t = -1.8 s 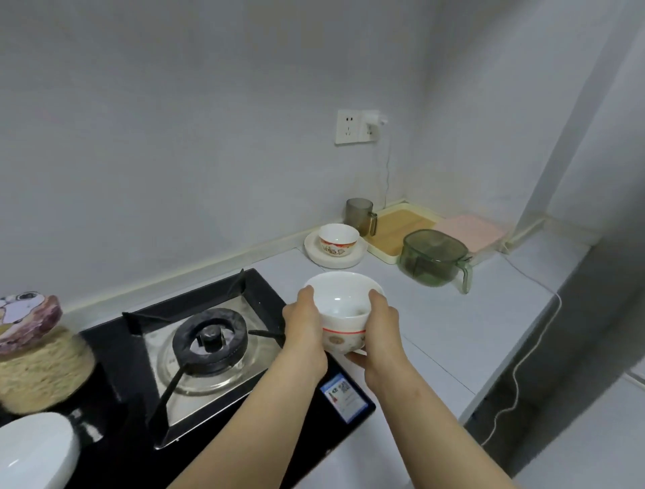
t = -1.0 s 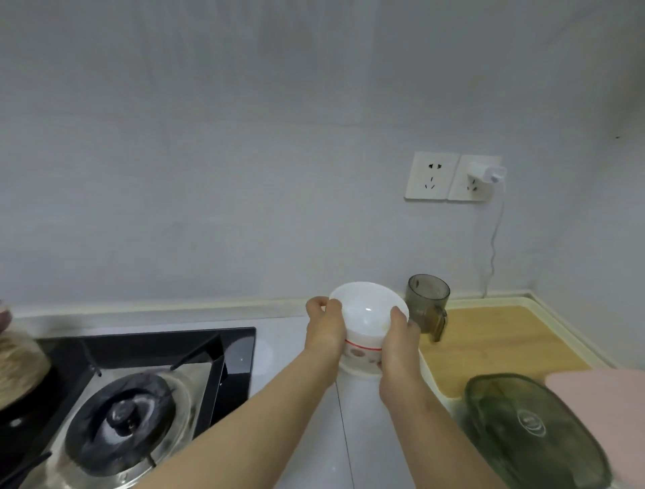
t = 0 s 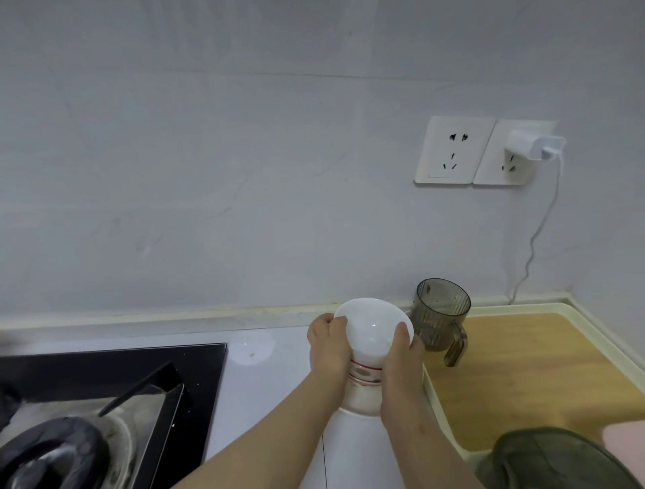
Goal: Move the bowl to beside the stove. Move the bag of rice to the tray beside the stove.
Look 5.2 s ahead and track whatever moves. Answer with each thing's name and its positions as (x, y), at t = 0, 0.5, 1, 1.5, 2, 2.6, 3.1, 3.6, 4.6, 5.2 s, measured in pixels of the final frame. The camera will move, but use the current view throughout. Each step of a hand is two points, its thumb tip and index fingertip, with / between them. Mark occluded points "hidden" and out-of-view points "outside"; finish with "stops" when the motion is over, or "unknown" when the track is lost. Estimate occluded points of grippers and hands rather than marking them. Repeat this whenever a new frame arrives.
left hand: (338, 318)/(339, 316) (338, 317)/(341, 312) (338, 321)/(348, 311) (342, 316)/(355, 305) (340, 317)/(345, 305) (323, 323)/(321, 312) (97, 477)/(102, 475) unknown
right hand: (402, 323)/(406, 325) (401, 325)/(404, 322) (401, 329)/(402, 314) (413, 323)/(405, 319) (413, 325)/(404, 315) (411, 337)/(403, 328) (197, 453)/(191, 456) outside unknown

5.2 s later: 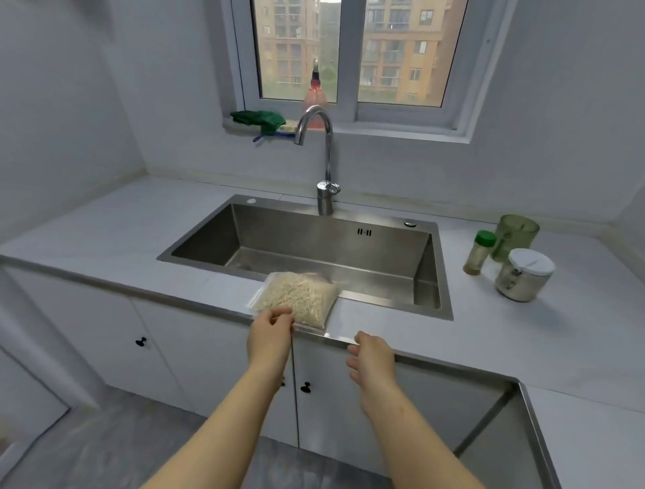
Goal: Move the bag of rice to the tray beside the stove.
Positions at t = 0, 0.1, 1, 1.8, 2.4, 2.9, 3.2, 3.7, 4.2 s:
clear bag of rice: (295, 297) (295, 297) (303, 303) outside hidden hidden hidden hidden hidden
left hand: (286, 315)/(294, 308) (279, 299)/(286, 290) (299, 276)/(292, 289) outside/(445, 485) unknown
right hand: (357, 340)/(353, 343) (355, 323)/(350, 325) (313, 284)/(328, 299) outside unknown

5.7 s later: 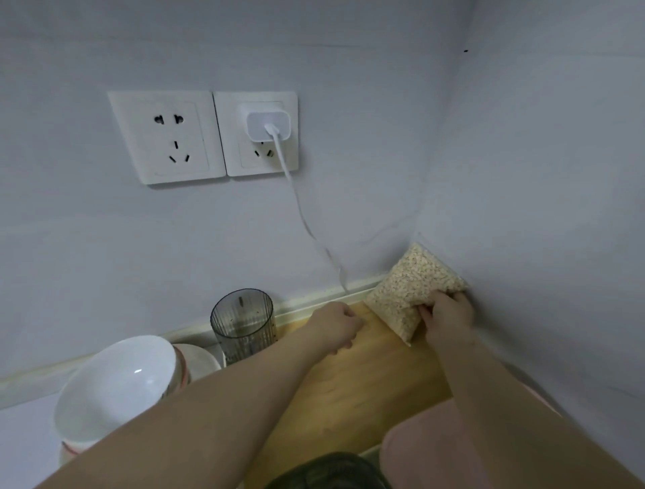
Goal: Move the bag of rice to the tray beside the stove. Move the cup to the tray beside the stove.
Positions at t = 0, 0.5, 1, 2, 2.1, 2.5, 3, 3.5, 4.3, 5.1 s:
left hand: (362, 316)/(361, 321) (328, 315)/(329, 329) outside unknown
right hand: (426, 294)/(432, 280) (385, 315)/(383, 315) outside unknown

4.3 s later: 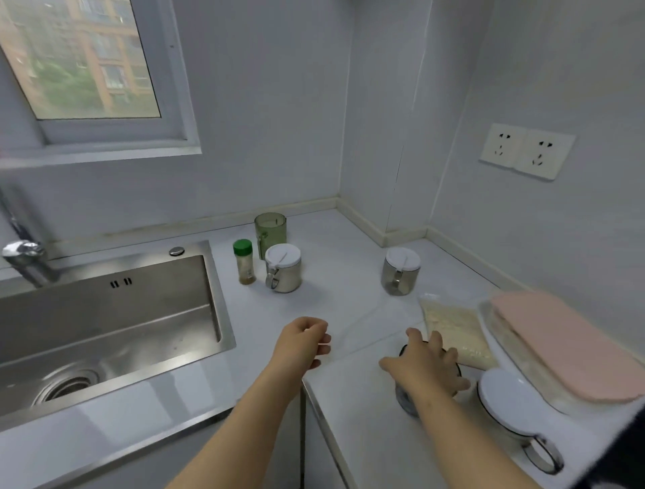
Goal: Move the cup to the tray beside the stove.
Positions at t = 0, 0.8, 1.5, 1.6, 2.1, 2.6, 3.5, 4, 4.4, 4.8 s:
green ribbed cup with handle: (270, 233) (270, 233) (270, 233) (270, 233) (274, 232) (280, 196) (330, 280) (330, 291) (330, 289) (327, 285)
gray textured glass cup: (417, 383) (350, 314) (339, 292) (336, 288) (336, 276) (337, 276) (378, 316) (377, 317) (377, 317) (377, 310)
left hand: (323, 322)/(330, 325) (308, 273)/(313, 277) (285, 231)/(287, 231) (284, 222)/(287, 223) (288, 225)/(271, 205) (295, 195)/(277, 171) (346, 277)/(338, 245) (345, 290)/(337, 258) (348, 287)/(337, 248) (329, 288)/(313, 258)
right hand: (387, 356)/(407, 330) (332, 298)/(339, 281) (321, 267)/(328, 266) (319, 264)/(325, 262) (321, 253)/(325, 252) (321, 257)/(328, 254) (356, 291)/(364, 286) (357, 292)/(365, 287) (357, 291)/(365, 286) (377, 273)/(386, 267)

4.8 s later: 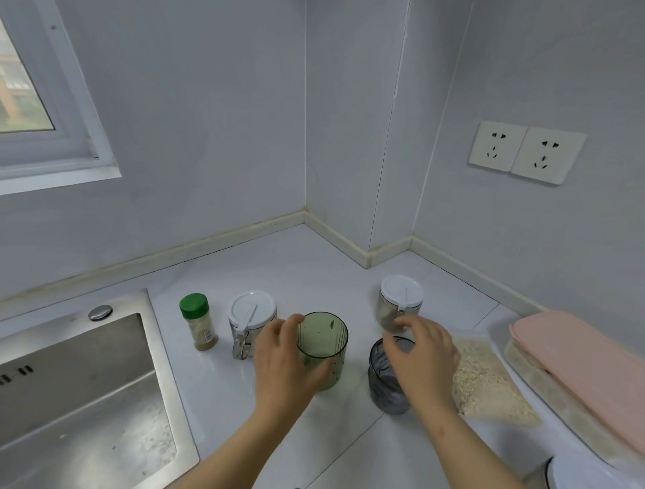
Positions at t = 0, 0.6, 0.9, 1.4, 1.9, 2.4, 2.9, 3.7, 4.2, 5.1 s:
green ribbed cup with handle: (321, 349) (318, 340) (319, 339) (319, 341) (332, 358) (397, 399) hidden hidden hidden hidden
gray textured glass cup: (392, 374) (394, 374) (388, 372) (386, 366) (413, 370) (511, 458) hidden hidden hidden hidden
left hand: (327, 357)/(299, 316) (303, 344)/(298, 358) (317, 351)/(320, 369) (306, 353)/(311, 371) (315, 357)/(318, 378) (367, 367)/(351, 396) outside unknown
right hand: (387, 327)/(395, 315) (376, 379)/(413, 337) (365, 391)/(405, 340) (358, 398)/(395, 354) (387, 379)/(419, 354) (475, 447)/(522, 426) unknown

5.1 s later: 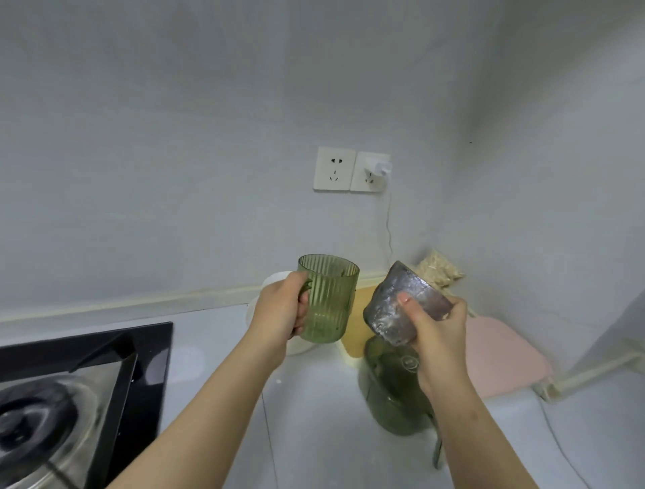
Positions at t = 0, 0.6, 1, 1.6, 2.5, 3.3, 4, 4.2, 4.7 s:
green ribbed cup with handle: (326, 297) (386, 263) (379, 275) (373, 273) (371, 272) (368, 274) (370, 273) (370, 273) (380, 271)
gray textured glass cup: (405, 305) (434, 274) (429, 280) (407, 278) (400, 276) (397, 274) (398, 272) (399, 272) (406, 269)
left hand: (306, 275)/(299, 298) (367, 254)/(378, 266) (374, 280)/(387, 286) (373, 283)/(383, 287) (369, 279)/(377, 286) (371, 279)/(367, 285) (373, 278)/(368, 285) (373, 276)/(367, 286) (364, 264)/(372, 271)
right hand: (396, 293)/(427, 291) (428, 263)/(441, 267) (423, 271)/(436, 274) (399, 277)/(411, 278) (392, 284)/(398, 280) (397, 286)/(404, 277) (395, 281)/(407, 270) (396, 280)/(408, 271) (398, 271)/(404, 266)

